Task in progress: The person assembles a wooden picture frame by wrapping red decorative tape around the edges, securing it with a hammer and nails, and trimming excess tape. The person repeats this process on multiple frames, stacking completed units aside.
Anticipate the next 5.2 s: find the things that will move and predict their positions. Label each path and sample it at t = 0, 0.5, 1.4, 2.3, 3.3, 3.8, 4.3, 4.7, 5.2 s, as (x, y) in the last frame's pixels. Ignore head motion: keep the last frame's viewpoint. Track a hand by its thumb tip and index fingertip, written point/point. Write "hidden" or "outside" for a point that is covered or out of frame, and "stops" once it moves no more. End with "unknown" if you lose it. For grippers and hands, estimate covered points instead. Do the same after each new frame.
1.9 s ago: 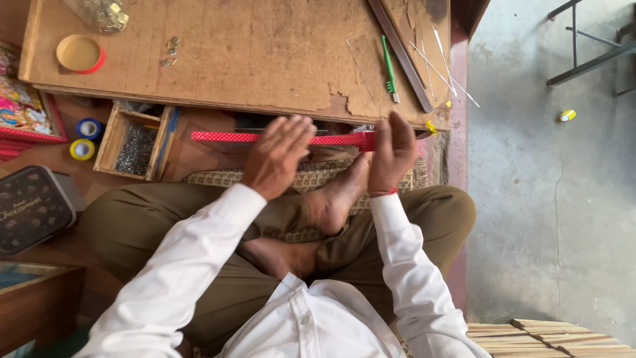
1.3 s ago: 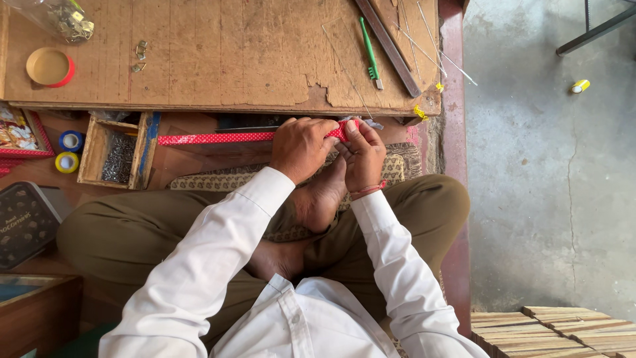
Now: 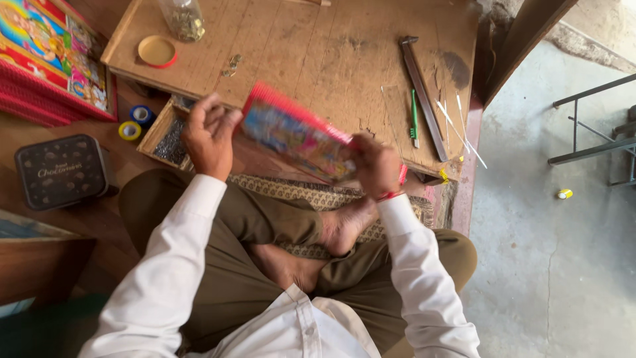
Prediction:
deity picture frame with red tape edging: (301, 134) (316, 113) (315, 99) (319, 108) (319, 113) (320, 114) (320, 111) (321, 108) (320, 100)
red dotted tape roll: (400, 176) (351, 193) (341, 177) (250, 153) (253, 151) hidden hidden hidden (278, 172)
left hand: (238, 118)/(221, 104) (270, 138)/(278, 142) (336, 195)/(339, 185) (266, 157)/(258, 142) (269, 148)/(262, 148) (269, 148)/(263, 149) (276, 153)/(271, 154) (277, 155)/(277, 157) (287, 159)/(287, 160)
right hand: (348, 150)/(350, 141) (359, 147)/(349, 147) (347, 152)/(341, 152) (368, 161)/(361, 154) (355, 167)/(358, 164) (354, 167)/(357, 164) (367, 155)/(372, 154) (289, 153)/(301, 152) (406, 152)/(410, 151)

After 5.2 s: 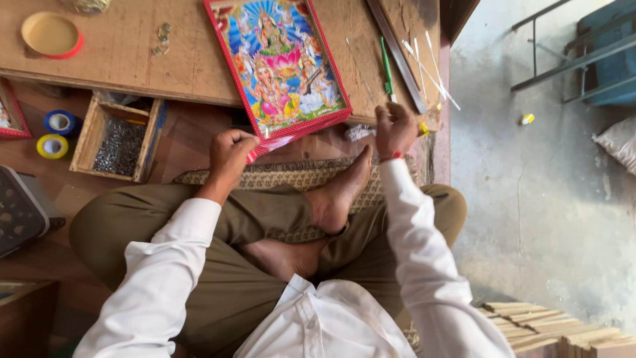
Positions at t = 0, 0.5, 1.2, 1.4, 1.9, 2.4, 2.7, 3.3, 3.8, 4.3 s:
red dotted tape roll: (248, 156) (252, 152) (253, 152) (247, 145) (231, 126) (213, 104) (194, 92) (150, 67) stops
narrow clear glass strip: (366, 70) (366, 69) (332, 88) (261, 144) (262, 148) (362, 90) (377, 75) hidden hidden hidden
left hand: (256, 139)/(256, 140) (260, 136)/(260, 137) (262, 134)/(262, 134) (262, 134)/(265, 135) (262, 135)/(266, 136) (222, 99)/(199, 71) (176, 65)/(143, 14) (273, 182)/(272, 184) (325, 220)/(300, 202) (310, 250)/(296, 246)
right hand: (381, 107)/(385, 105) (373, 108)/(390, 99) (331, 148)/(339, 105) (290, 180)/(288, 135) (289, 177)/(286, 135) (363, 117)/(367, 84) (382, 100)/(390, 82) (254, 133)/(268, 109) (340, 156)/(347, 142) (282, 121)/(272, 122)

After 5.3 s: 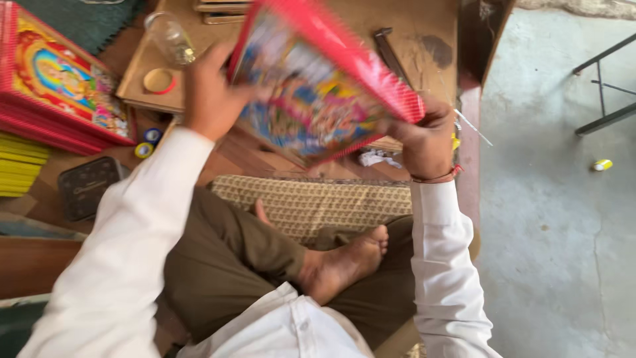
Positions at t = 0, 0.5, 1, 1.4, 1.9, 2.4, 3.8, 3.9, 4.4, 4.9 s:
deity picture frame with red tape edging: (316, 87) (297, 141) (284, 149) (286, 154) (289, 150) (279, 146) (278, 148) (281, 148) (267, 149) (274, 147)
left hand: (268, 101)/(235, 49) (271, 157)/(253, 156) (244, 143)/(245, 135) (250, 130)/(251, 135) (255, 123)/(254, 129) (254, 115)/(253, 122) (254, 121)/(252, 121) (256, 120)/(253, 120) (322, 131)/(323, 123) (242, 129)/(242, 117)
right hand: (383, 126)/(386, 107) (341, 144)/(344, 132) (359, 132)/(357, 136) (356, 131)/(354, 134) (357, 125)/(358, 127) (320, 135)/(325, 118) (326, 130)/(323, 117) (328, 131)/(325, 119) (333, 131)/(330, 128) (317, 140)/(318, 127)

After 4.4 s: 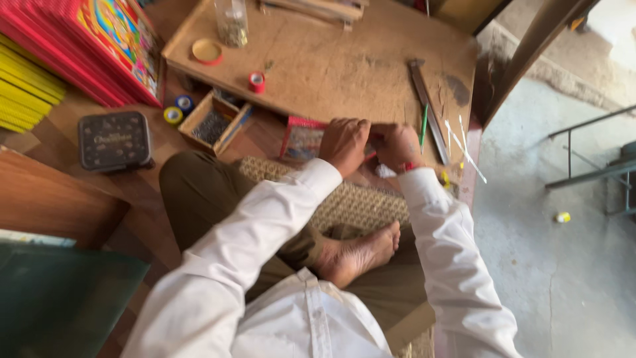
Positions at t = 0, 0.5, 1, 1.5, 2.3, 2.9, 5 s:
deity picture frame with red tape edging: (313, 141) (322, 141) (281, 127) (273, 128) (266, 125) (316, 138) hidden
left hand: (362, 136)/(365, 130) (288, 118)/(291, 107) (306, 104)/(308, 100) (301, 103)/(301, 104) (320, 116)/(321, 107) (286, 115)/(276, 102) unknown
right hand: (369, 139)/(367, 136) (354, 144)/(356, 132) (306, 132)/(310, 124) (293, 130)/(300, 123) (327, 99)/(325, 90) (361, 117)/(359, 117) (301, 191)/(301, 184)

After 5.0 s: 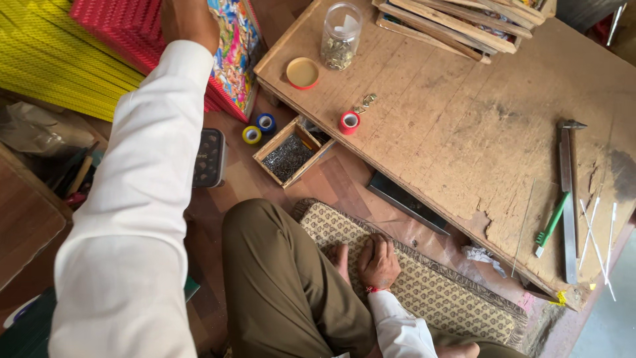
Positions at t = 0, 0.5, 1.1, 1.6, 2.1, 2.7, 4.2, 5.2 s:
deity picture frame with bare wooden edges: hidden hidden (491, 55) (440, 163) stops
clear glass pane: hidden hidden hidden hidden hidden (71, 345) (316, 146) (440, 168)
right hand: (370, 241)/(372, 233) (365, 244)/(369, 236) (356, 243)/(365, 231) (364, 227)/(376, 222) (365, 224)/(375, 212) (374, 226)/(379, 219) (431, 235)/(407, 216) (487, 231)/(504, 220)

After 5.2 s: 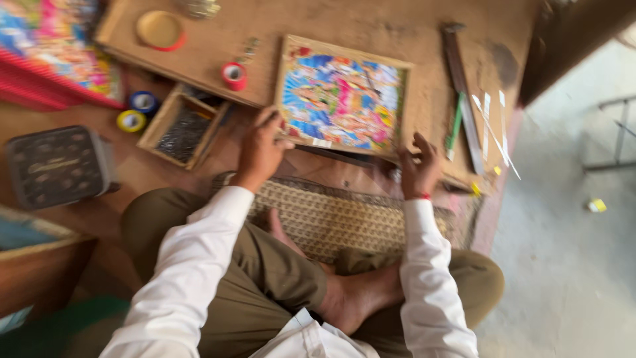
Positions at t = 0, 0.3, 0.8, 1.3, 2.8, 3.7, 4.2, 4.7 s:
left hand: (290, 145)/(281, 114) (286, 147)/(276, 116) (285, 146)/(274, 116) (288, 147)/(276, 116) (263, 126)/(260, 111) (270, 143)/(269, 126) (268, 142)/(262, 117) (265, 144)/(260, 120)
right hand: (402, 150)/(414, 135) (388, 167)/(397, 153) (389, 164)/(397, 153) (390, 162)/(398, 154) (389, 163)/(394, 158) (391, 162)/(396, 155) (387, 162)/(391, 156) (389, 159)/(398, 152)

